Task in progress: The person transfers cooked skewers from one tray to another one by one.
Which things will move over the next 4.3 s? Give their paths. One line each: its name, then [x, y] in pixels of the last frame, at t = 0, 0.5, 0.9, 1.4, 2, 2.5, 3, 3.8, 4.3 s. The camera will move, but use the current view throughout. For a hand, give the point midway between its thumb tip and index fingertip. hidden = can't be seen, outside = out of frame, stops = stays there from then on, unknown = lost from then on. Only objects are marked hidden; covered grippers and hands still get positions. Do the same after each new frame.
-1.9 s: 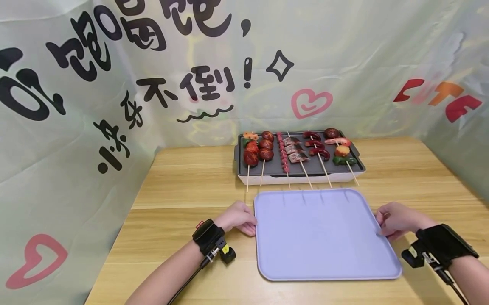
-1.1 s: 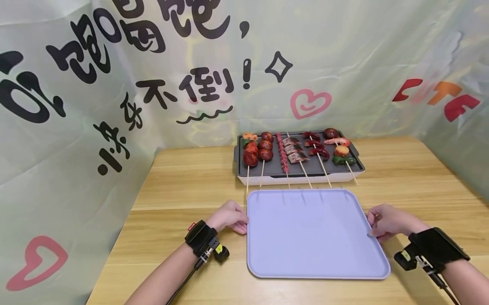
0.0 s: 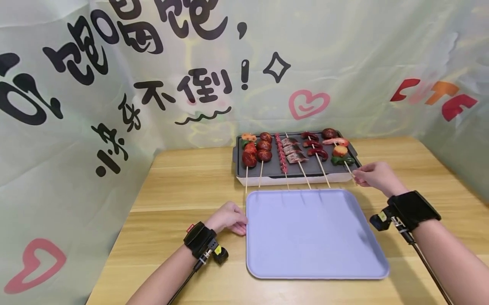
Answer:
mushroom, shrimp and green pepper skewer: [338, 147] [338, 147] [338, 147] [343, 147] [356, 148] [360, 161] [362, 181] [360, 216] [356, 222]
right hand: [360, 174] [354, 176] [353, 175] [362, 172] [373, 184] [377, 203] [382, 232] [381, 274] [379, 275]

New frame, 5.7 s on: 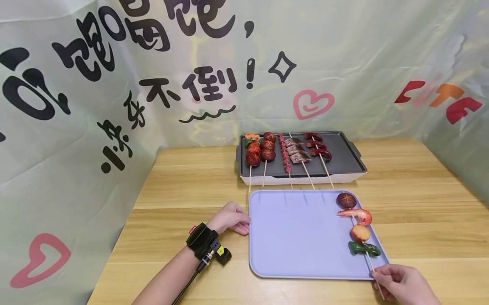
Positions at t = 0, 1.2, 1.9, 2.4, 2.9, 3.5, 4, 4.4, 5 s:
octopus tentacle skewer: [317, 146] [317, 146] [317, 146] [317, 146] [317, 146] [317, 146] [318, 146] [323, 140] [330, 148]
right hand: [378, 278] [380, 222] [345, 173] [337, 176] [334, 179] [332, 178] [334, 178] [338, 177] [349, 191]

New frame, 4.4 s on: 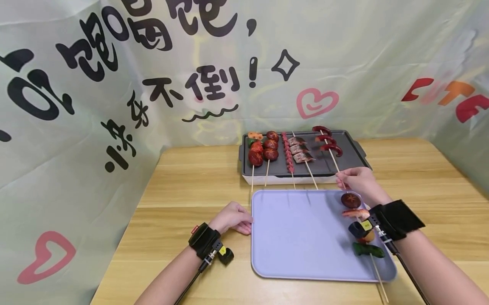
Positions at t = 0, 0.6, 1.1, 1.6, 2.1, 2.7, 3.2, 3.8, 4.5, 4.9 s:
octopus tentacle skewer: [327, 140] [334, 148] [340, 164] [347, 182] [341, 201] [336, 209] stops
right hand: [342, 177] [353, 191] [361, 215] [368, 243] [364, 266] [359, 270] [357, 269] [355, 269] [352, 269] [357, 258]

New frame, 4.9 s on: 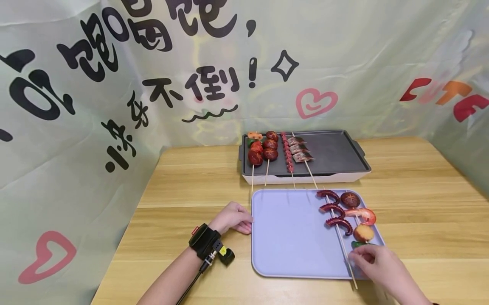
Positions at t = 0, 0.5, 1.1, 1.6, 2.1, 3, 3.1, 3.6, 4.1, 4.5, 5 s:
silver fish slice skewer: [299, 149] [299, 149] [299, 149] [299, 149] [298, 150] [298, 149] [298, 149] [298, 149] [306, 149] [311, 152] [311, 162]
right hand: [356, 257] [359, 204] [327, 176] [318, 175] [318, 178] [315, 178] [315, 178] [316, 178] [322, 178] [325, 186] [326, 200]

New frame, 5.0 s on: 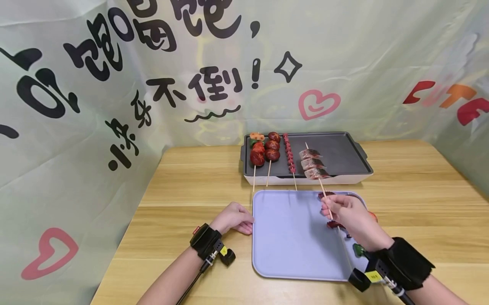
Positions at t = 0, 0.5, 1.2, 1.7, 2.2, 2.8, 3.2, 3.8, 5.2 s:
silver fish slice skewer: [313, 164] [317, 179] [323, 203] [317, 212] [315, 213] stops
right hand: [327, 202] [330, 223] [332, 257] [329, 265] [326, 263] [324, 265] [324, 267] [325, 264] [387, 233]

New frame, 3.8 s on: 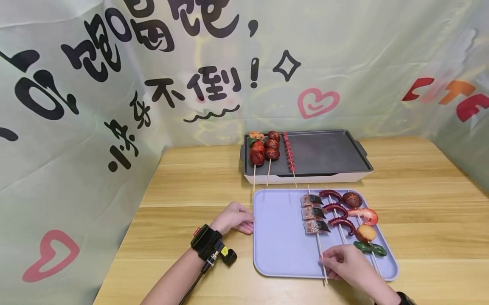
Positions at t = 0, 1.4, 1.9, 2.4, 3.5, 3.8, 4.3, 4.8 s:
left hand: [260, 223] [260, 223] [260, 223] [259, 222] [301, 181] stops
right hand: [327, 262] [388, 231] [388, 236] stops

